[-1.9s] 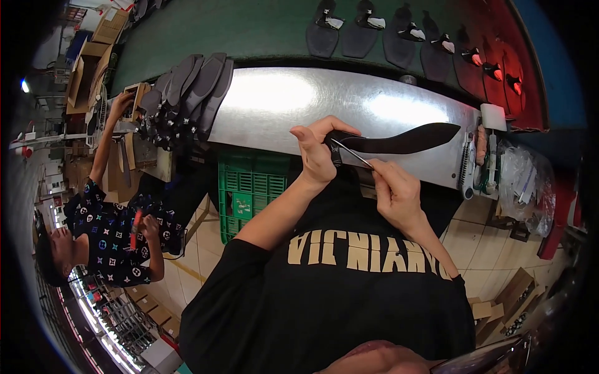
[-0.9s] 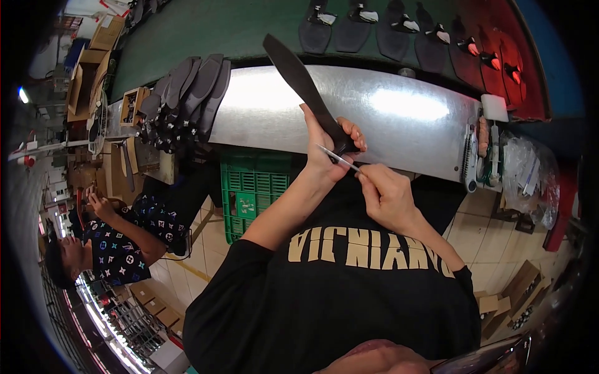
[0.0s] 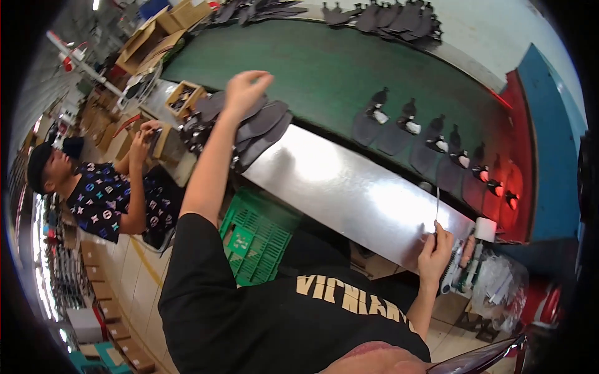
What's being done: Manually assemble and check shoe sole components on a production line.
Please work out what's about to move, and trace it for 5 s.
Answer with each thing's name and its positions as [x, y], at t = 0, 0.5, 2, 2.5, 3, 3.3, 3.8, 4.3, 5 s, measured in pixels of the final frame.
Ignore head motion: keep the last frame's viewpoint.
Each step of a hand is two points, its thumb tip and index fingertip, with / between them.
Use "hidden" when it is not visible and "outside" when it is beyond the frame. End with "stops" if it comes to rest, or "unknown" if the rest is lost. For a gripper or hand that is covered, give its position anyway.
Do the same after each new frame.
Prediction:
wooden-handled metal awl: [436, 224] [438, 237] [447, 243] stops
black shoe sole: [369, 122] [369, 122] [397, 256] [395, 257] [393, 259] [391, 261] [394, 266] [387, 267] [388, 266]
glossy black heel: [377, 114] [376, 121] [393, 235] [391, 236] [397, 245] [395, 250] [397, 244] [395, 243] [388, 252]
left hand: [272, 79]/[266, 77] [375, 124]/[369, 112] [376, 237]/[388, 221] [374, 239]/[386, 224] [367, 244]/[386, 232] [363, 247]/[385, 240] [370, 244]/[389, 232] [372, 243]/[390, 231] [374, 233]/[383, 232]
right hand: [434, 237]/[436, 226] [437, 248]/[447, 232] [392, 267]/[407, 246] [393, 266]/[406, 244] [392, 264]/[404, 244] [389, 264]/[399, 246] [385, 263]/[391, 255] [375, 266]/[385, 259] [385, 263]/[395, 258]

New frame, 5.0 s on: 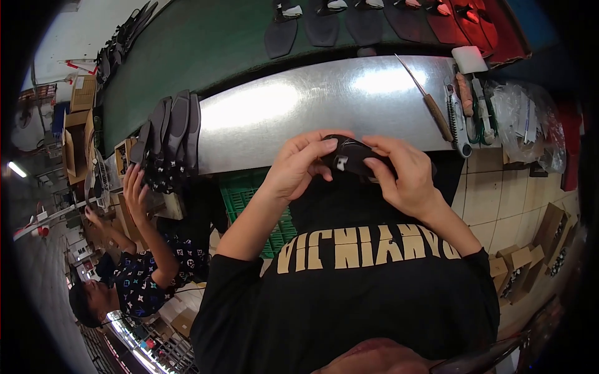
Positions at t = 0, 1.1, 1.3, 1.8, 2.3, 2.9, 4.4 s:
wooden-handled metal awl: [426, 96] [426, 96] [423, 95] [354, 166] [369, 140] [356, 149] [375, 127]
black shoe sole: [376, 163] [380, 166] [346, 108] [361, 99] [369, 113] [360, 118] [205, 96]
glossy black heel: [342, 159] [342, 173] [294, 148] [325, 153] [332, 153] [307, 148] [217, 128]
left hand: [329, 139]/[344, 129] [339, 158]/[343, 154] [294, 131]/[303, 124] [320, 122]/[333, 126] [317, 117]/[337, 126] [250, 137]/[322, 131] [201, 110]/[208, 106]
right hand: [363, 166]/[369, 155] [369, 158]/[367, 150] [423, 98]/[426, 79] [361, 168]/[357, 133] [372, 152]/[362, 133] [361, 154]/[353, 148] [384, 129]/[381, 137]

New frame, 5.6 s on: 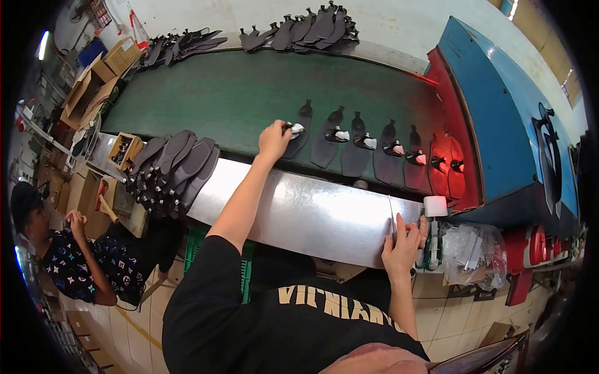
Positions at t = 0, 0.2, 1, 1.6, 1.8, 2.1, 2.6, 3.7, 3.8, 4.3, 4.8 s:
black shoe sole: [299, 134] [296, 136] [354, 242] [340, 263] [338, 262] [337, 262] [344, 270] stops
glossy black heel: [293, 129] [298, 130] [314, 236] [313, 242] [313, 242] [312, 243] [316, 254] [323, 248] [321, 247] [321, 244] [313, 259]
left hand: [291, 130]/[286, 126] [294, 134]/[291, 126] [311, 237]/[315, 227] [310, 246]/[316, 231] [309, 246]/[316, 232] [310, 250]/[318, 235] [306, 258]/[318, 244] [311, 253]/[325, 238] [312, 253]/[325, 238] [312, 249]/[322, 237] [311, 244]/[324, 241]
right hand: [391, 238]/[400, 216] [397, 236]/[411, 217] [348, 261]/[362, 255] [341, 273]/[343, 250] unknown

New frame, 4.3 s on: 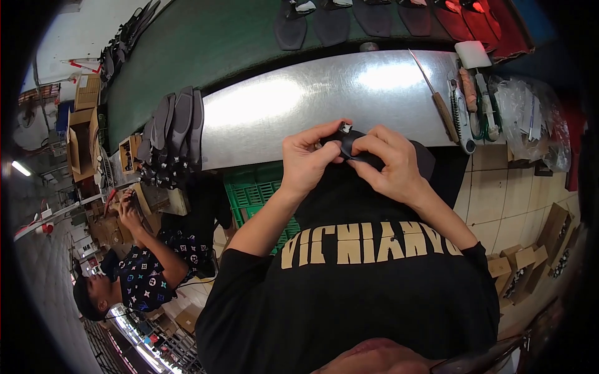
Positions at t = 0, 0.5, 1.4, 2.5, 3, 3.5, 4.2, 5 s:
wooden-handled metal awl: [434, 93] [434, 93] [434, 93] [360, 139] [368, 160] [346, 161] [349, 152] [423, 92]
black shoe sole: [384, 157] [387, 157] [383, 151] [355, 81] [384, 122] [376, 126] [282, 88] [140, 138]
glossy black heel: [344, 134] [340, 157] [336, 167] [322, 147] [320, 149] [307, 150] [316, 147] hidden
left hand: [336, 144]/[342, 124] [330, 139]/[346, 128] [339, 151]/[340, 149] [320, 118]/[331, 122] [278, 124]/[332, 132] [251, 132]/[320, 131] [279, 109]/[324, 125] [127, 146]/[133, 148]
right hand: [355, 164]/[359, 152] [365, 155]/[369, 149] [367, 149]/[368, 143] [361, 146]/[351, 123] [363, 154]/[347, 137] [358, 168]/[350, 161] [356, 157]/[354, 154] [430, 99]/[428, 94]

